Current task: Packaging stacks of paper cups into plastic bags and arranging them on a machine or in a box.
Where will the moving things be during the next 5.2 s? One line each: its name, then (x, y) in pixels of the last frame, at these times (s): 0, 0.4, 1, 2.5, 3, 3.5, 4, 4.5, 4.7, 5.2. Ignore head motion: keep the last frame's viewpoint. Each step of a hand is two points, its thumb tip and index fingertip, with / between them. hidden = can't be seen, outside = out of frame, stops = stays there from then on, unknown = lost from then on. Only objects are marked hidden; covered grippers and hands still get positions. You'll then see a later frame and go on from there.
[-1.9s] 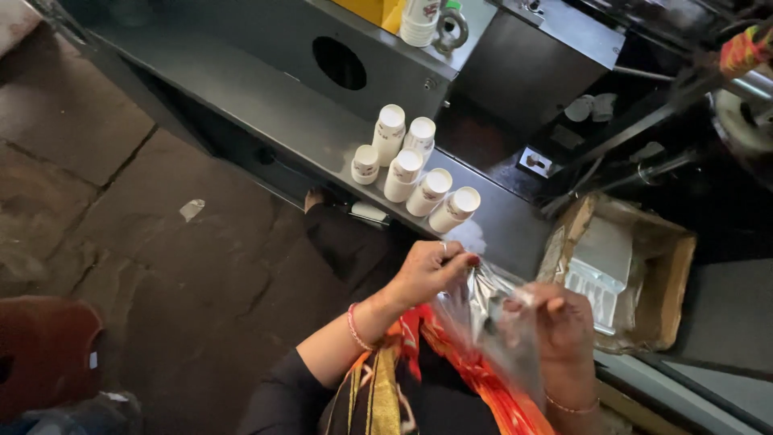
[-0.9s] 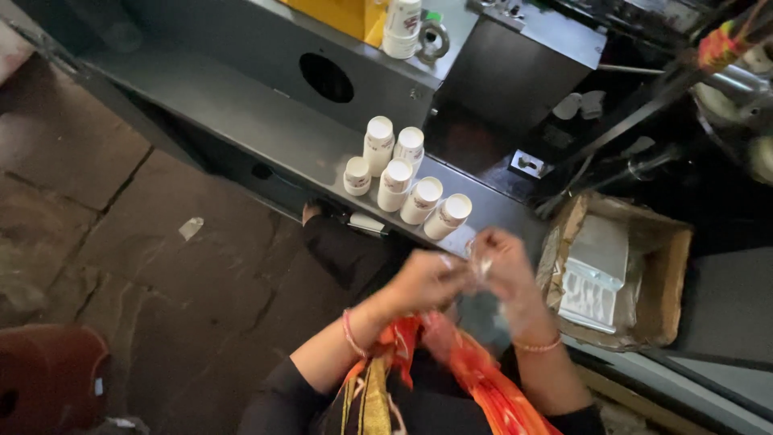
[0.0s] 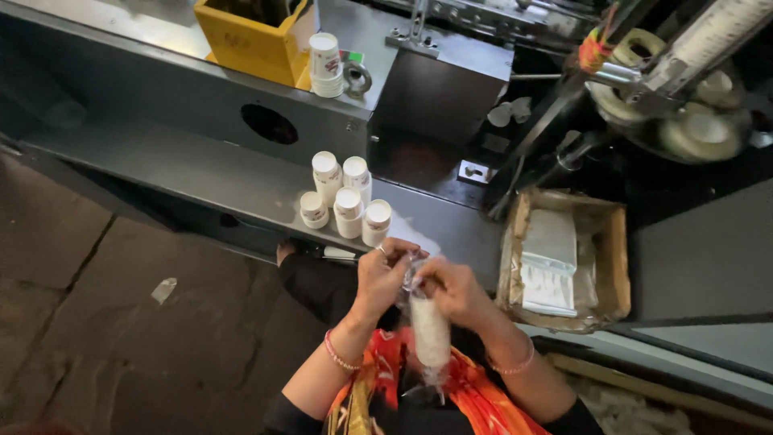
stack of white paper cups: (430, 329) (452, 347) hidden hidden hidden hidden hidden hidden hidden hidden
stack of white paper cups: (356, 178) (356, 178) (356, 178) (410, 231) (403, 242) (403, 242) (403, 242) (403, 242) (403, 242) (439, 314)
clear plastic bag: (429, 324) (451, 345) hidden hidden hidden hidden hidden hidden hidden hidden
clear plastic bag: (411, 330) (419, 359) (421, 342) hidden hidden (421, 336) (424, 358) (436, 331) (449, 278) (416, 303)
left hand: (409, 254)/(412, 248) (460, 331)/(459, 311) (428, 297)/(429, 295) (394, 314)/(395, 311) (413, 316)/(417, 316) (395, 303)/(396, 303) (399, 299)/(407, 287) (418, 315)/(416, 306) (402, 267)/(405, 261) (389, 272)/(391, 269)
right hand: (432, 283)/(422, 279) (468, 297)/(469, 293) (628, 350)/(634, 340) (430, 231)/(422, 214) (415, 338)/(403, 310) (442, 351)/(430, 353) (444, 311)/(438, 317) (417, 274)/(418, 282) (426, 227)/(424, 229) (411, 259)/(411, 250)

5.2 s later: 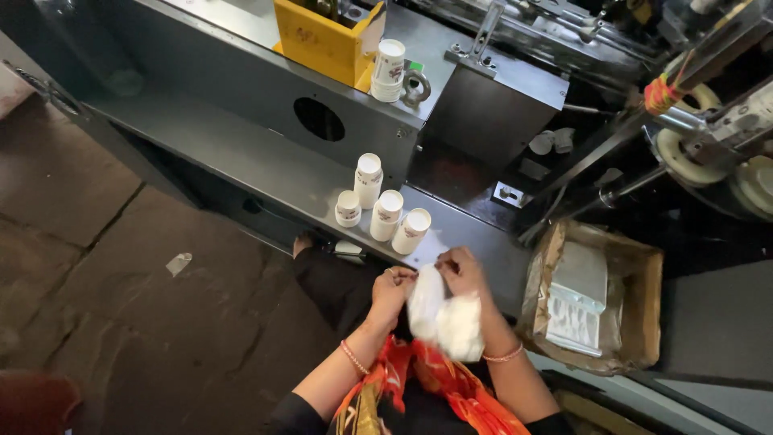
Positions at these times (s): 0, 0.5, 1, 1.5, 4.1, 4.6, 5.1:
stack of white paper cups: (459, 326) (454, 347) (469, 359) hidden hidden hidden hidden
clear plastic bag: (437, 312) (452, 343) (469, 356) hidden hidden hidden hidden
bunch of crumpled white paper cups: (552, 141) (552, 141) (552, 141) (552, 141) (573, 134) (583, 130) (585, 126)
left hand: (413, 277)/(415, 274) (447, 278)/(453, 279) (490, 342)/(487, 323) (439, 320)/(437, 319) unknown
right hand: (439, 267)/(440, 258) (469, 297)/(461, 294) (491, 363)/(501, 348) (650, 394)/(650, 384) (571, 128)/(590, 138) (553, 141)/(574, 129) (549, 143)/(560, 132)

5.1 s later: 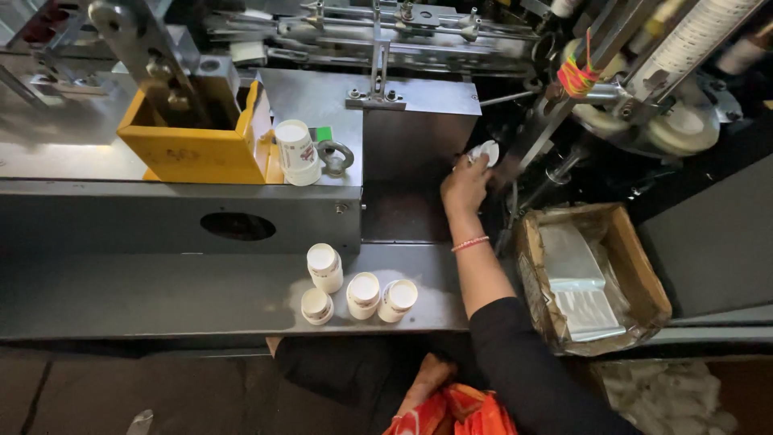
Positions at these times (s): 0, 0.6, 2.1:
bunch of crumpled white paper cups: (484, 153) (439, 219) outside
right hand: (457, 171)/(462, 157) (430, 245)/(430, 229) outside

